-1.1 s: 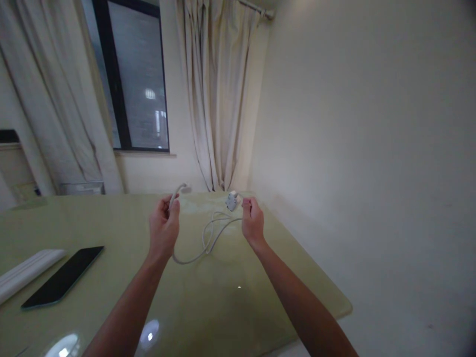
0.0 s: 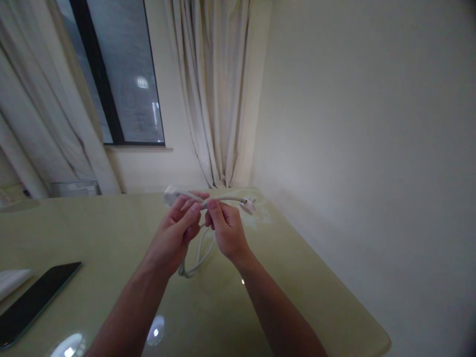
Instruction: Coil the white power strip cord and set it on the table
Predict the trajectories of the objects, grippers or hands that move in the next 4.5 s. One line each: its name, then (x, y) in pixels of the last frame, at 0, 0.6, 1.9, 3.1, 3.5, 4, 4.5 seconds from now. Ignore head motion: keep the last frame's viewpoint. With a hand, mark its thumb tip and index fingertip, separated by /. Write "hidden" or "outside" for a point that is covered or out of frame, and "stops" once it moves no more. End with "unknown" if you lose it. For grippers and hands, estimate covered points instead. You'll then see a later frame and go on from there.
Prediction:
white power strip with cord: (203, 230) (187, 219) (174, 247) (190, 235) (189, 235) (182, 231) (182, 231)
left hand: (201, 204)/(202, 196) (184, 195)/(182, 195) (165, 202)/(167, 203) (115, 198)/(125, 203) (148, 196)/(146, 185) (152, 192)/(152, 187) (134, 189)/(135, 188)
right hand: (210, 199)/(204, 222) (198, 214)/(203, 184) (167, 269)/(186, 252) (284, 173)/(282, 196) (218, 213)/(223, 217) (196, 241)/(196, 240) (195, 242)/(196, 240)

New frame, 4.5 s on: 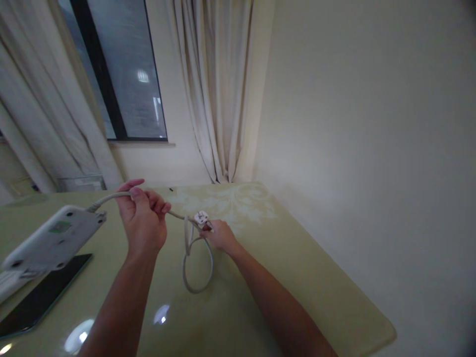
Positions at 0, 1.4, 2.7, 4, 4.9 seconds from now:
white power strip with cord: (189, 224) (203, 233) (217, 217) (201, 202) (214, 227)
left hand: (142, 183)/(143, 182) (179, 199)/(186, 194) unknown
right hand: (200, 235)/(202, 233) (246, 183)/(240, 193) (173, 278)/(179, 274) (188, 219)/(193, 232) (199, 218)/(200, 222)

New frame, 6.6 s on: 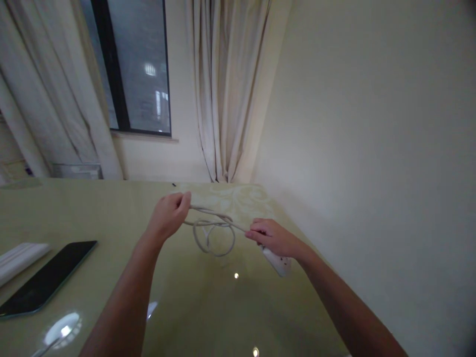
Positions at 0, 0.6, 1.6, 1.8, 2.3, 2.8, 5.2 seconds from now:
white power strip with cord: (218, 224) (239, 208) (240, 195) (240, 202) (256, 205) (257, 200) (196, 206)
left hand: (194, 194)/(184, 212) (201, 199)/(190, 213) (202, 188)/(207, 196) (216, 195)/(217, 201) (250, 239)/(252, 222) (241, 215)/(229, 198) (98, 193)/(118, 206)
right hand: (244, 232)/(256, 244) (291, 220)/(299, 236) (286, 177)/(275, 200) (276, 179)/(268, 200) (286, 180)/(274, 199) (295, 176)/(284, 193) (224, 197)/(224, 206)

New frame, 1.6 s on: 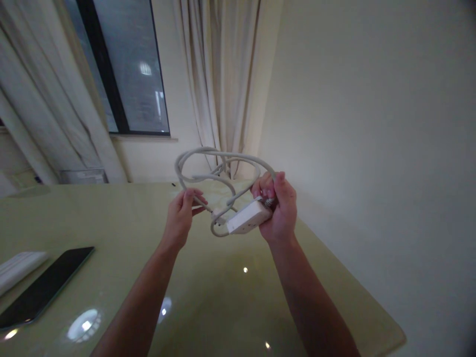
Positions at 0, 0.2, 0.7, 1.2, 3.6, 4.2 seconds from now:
white power strip with cord: (229, 193) (231, 201) (249, 205) (253, 199) (188, 208) (202, 219)
left hand: (194, 187)/(201, 196) (210, 194)/(213, 200) (246, 243)/(250, 221) (237, 214)/(225, 196) (82, 199)/(104, 212) (197, 191)/(191, 207)
right hand: (283, 169)/(272, 197) (272, 172)/(264, 197) (285, 173)/(272, 195) (296, 168)/(285, 187) (220, 195)/(219, 205) (218, 205)/(219, 209)

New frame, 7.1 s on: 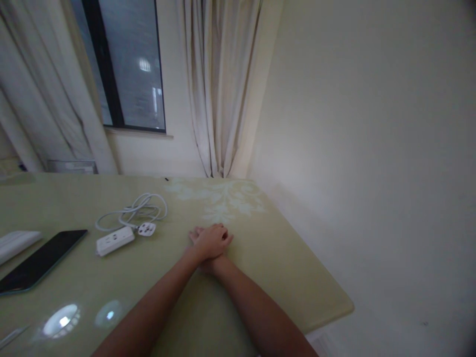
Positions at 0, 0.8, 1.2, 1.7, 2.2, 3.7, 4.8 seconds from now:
white power strip with cord: (132, 220) (132, 220) (132, 220) (132, 220) (132, 220) (132, 220) (155, 220)
right hand: (188, 232)/(192, 224) (189, 246)/(184, 238) (186, 255)/(186, 244) (190, 254)/(189, 252) (191, 253)/(190, 249) (207, 228)/(187, 254) (201, 234)/(200, 233)

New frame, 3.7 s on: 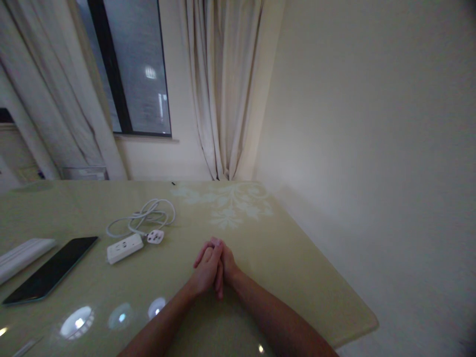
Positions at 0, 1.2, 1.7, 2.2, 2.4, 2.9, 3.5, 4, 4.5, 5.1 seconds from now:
white power strip with cord: (140, 226) (163, 226) (195, 210) (207, 202) (208, 201) (200, 201) (188, 199) (187, 201) (195, 205) (200, 222)
left hand: (223, 241)/(222, 280) (174, 204)/(170, 208) (185, 187)/(186, 194) (199, 190)/(201, 200) (204, 194)/(204, 198) (197, 194)/(190, 175) (177, 181)/(172, 181) (190, 187)/(186, 191) (192, 193)/(191, 185) (199, 197)/(199, 189)
right hand: (215, 234)/(195, 261) (209, 239)/(208, 238) (198, 195)/(188, 208) (218, 186)/(211, 190) (220, 185)/(213, 181) (204, 192)/(191, 193) (204, 207)/(208, 202) (245, 172)/(256, 168) (231, 178)/(241, 161) (202, 198)/(206, 182)

